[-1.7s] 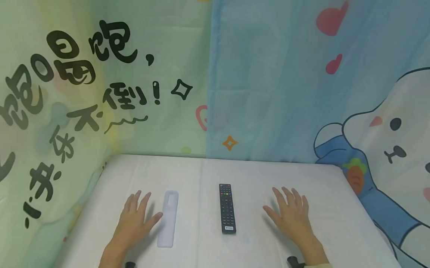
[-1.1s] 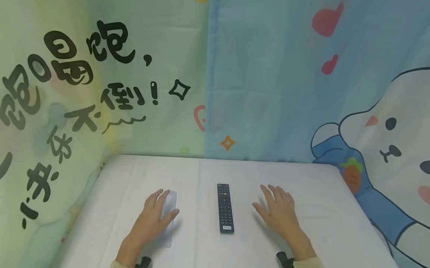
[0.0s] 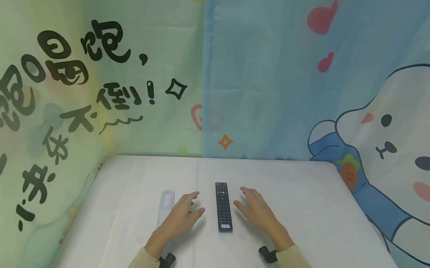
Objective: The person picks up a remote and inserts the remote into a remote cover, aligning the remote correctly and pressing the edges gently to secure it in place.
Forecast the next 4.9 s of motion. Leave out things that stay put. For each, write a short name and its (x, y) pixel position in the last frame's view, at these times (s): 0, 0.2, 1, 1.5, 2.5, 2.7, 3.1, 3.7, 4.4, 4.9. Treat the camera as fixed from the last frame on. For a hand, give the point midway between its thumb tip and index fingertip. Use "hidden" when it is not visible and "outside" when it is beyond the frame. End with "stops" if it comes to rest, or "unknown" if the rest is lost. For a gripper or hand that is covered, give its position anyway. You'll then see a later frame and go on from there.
black remote control: (224, 207) (224, 207) (223, 206) (223, 207) (216, 203) (215, 202) (215, 198) (215, 196) (217, 193) (213, 197)
left hand: (217, 195) (221, 195) (230, 198) (232, 201) (224, 197) stops
right hand: (251, 189) (247, 191) (242, 193) (240, 199) (232, 198) (231, 197) (231, 193) (231, 191) (234, 191) (233, 195)

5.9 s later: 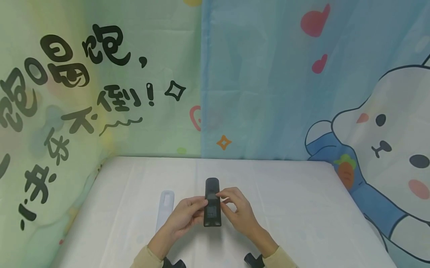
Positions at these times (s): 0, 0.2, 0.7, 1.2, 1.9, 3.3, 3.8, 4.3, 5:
black remote control: (212, 202) (213, 202) (213, 203) (211, 204) (208, 204) (185, 180) (179, 177) (177, 178) (172, 180)
left hand: (224, 195) (223, 195) (224, 195) (222, 196) (219, 197) (174, 195) stops
right hand: (232, 194) (234, 190) (231, 189) (227, 193) (224, 193) (204, 173) (198, 170) (195, 170) (190, 172)

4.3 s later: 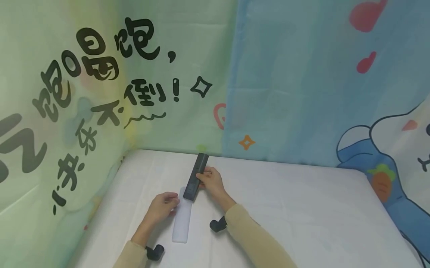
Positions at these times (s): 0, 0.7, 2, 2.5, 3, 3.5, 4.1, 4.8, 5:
black remote control: (196, 176) (191, 178) (194, 181) (199, 181) (211, 180) (220, 180) (218, 177) stops
translucent silicone remote cover: (182, 216) (182, 217) (185, 223) (192, 224) (206, 226) (214, 225) stops
left hand: (194, 193) (195, 193) (202, 193) (210, 192) (223, 195) (232, 194) stops
right hand: (215, 169) (209, 171) (213, 172) (217, 173) (229, 173) (243, 175) (242, 198) stops

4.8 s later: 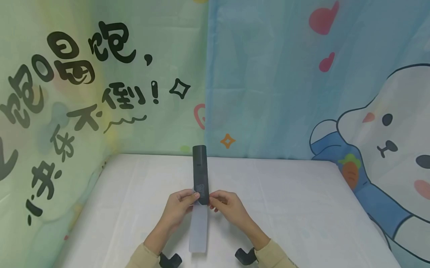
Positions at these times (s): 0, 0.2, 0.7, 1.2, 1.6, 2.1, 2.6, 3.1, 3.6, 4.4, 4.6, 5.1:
black remote control: (200, 175) (200, 175) (201, 176) (201, 178) (202, 178) (199, 181) (199, 180) (200, 177) (198, 175) (203, 179) (204, 179) (210, 184)
translucent silicone remote cover: (199, 221) (198, 221) (199, 222) (199, 223) (197, 224) (198, 228) (200, 226) (197, 222) (199, 220) (201, 225) (202, 225) (206, 229)
left hand: (215, 189) (215, 190) (215, 192) (215, 193) (215, 193) (214, 196) (215, 195) (214, 192) (214, 192) (216, 192) (216, 193) (220, 197)
right hand: (222, 194) (222, 195) (221, 196) (220, 198) (220, 198) (219, 202) (220, 200) (225, 200) (226, 198) (226, 199) (225, 198) (226, 182)

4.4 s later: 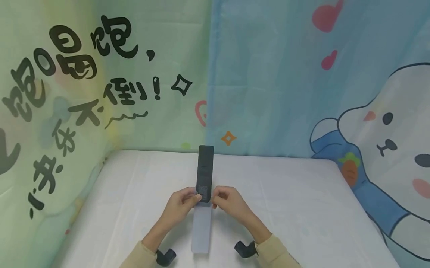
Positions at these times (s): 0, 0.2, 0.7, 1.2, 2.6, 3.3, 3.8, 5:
black remote control: (204, 176) (205, 175) (211, 181) (214, 181) (211, 185) (210, 187) (209, 189) (211, 191)
translucent silicone remote cover: (202, 221) (203, 221) (207, 226) (210, 227) (203, 226) (203, 228) (203, 227) (210, 229)
right hand: (226, 196) (226, 195) (227, 179) (227, 178) (225, 182) (227, 173) stops

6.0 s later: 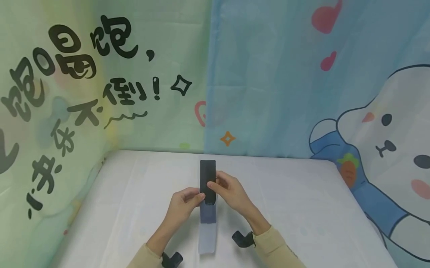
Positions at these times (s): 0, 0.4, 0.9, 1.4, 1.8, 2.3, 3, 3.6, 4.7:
black remote control: (208, 191) (200, 183) (199, 189) (202, 187) (204, 182) (204, 177) (214, 185) stops
translucent silicone remote cover: (208, 225) (204, 217) (201, 224) (202, 220) (205, 215) (208, 210) (213, 217) (210, 218) (209, 217)
left hand: (219, 189) (213, 182) (211, 177) (214, 175) (216, 171) (216, 167) (222, 176) (220, 187) (221, 181)
right hand: (221, 177) (224, 189) (223, 196) (224, 190) (226, 179) (227, 179) (230, 169) (228, 169) (230, 173)

